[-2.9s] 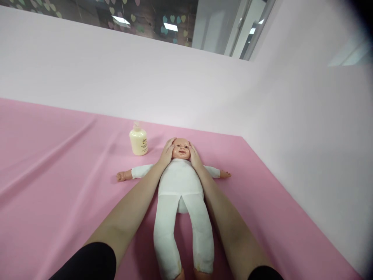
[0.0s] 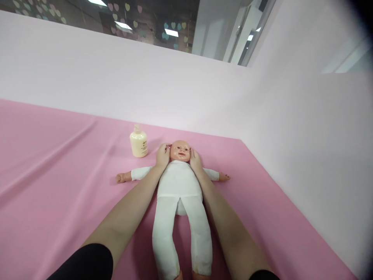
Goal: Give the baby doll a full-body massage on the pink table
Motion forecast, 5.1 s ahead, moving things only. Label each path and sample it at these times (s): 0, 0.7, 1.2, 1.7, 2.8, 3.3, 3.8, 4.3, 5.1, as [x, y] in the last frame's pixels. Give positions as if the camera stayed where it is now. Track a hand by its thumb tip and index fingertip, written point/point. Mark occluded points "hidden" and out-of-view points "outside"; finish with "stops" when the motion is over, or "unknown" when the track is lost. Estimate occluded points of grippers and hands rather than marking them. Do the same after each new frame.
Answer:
left hand: [168, 147]/[172, 146] [178, 153]/[173, 143] [172, 150]/[172, 144] [176, 152]/[173, 144] [178, 153]/[170, 145] [172, 149]/[172, 145] [169, 148]/[172, 146] [180, 156]/[171, 144] [182, 159]/[172, 143]
right hand: [191, 149]/[186, 149] [184, 155]/[189, 147] [191, 153]/[186, 151] [192, 153]/[188, 153] [191, 152]/[186, 151] [189, 153]/[188, 152] [189, 153]/[188, 151] [186, 155]/[185, 149] [184, 155]/[185, 150]

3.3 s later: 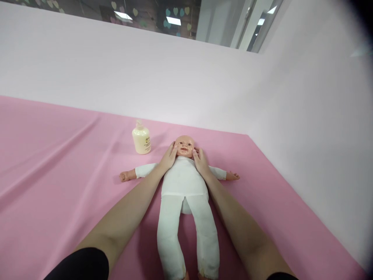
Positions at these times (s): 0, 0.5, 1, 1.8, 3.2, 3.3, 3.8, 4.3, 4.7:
left hand: [176, 146]/[176, 141] [173, 145]/[176, 142] [184, 153]/[175, 140] [186, 156]/[175, 139] [184, 153]/[174, 139] [182, 151]/[174, 140] [183, 151]/[174, 140] [184, 153]/[174, 140] [181, 149]/[175, 140]
right hand: [194, 150]/[193, 148] [194, 150]/[192, 147] [190, 151]/[190, 145] [188, 152]/[190, 146] [187, 154]/[191, 144] [190, 152]/[192, 144] [189, 152]/[192, 144] [186, 155]/[191, 144] [187, 155]/[192, 143]

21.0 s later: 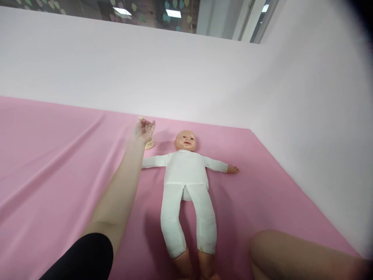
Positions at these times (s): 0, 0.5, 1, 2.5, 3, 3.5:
left hand: [142, 120]/[142, 121] [185, 123]/[190, 125] [202, 168]/[207, 164] [191, 179]/[195, 179] [187, 169]/[193, 166] [185, 166]/[188, 157]

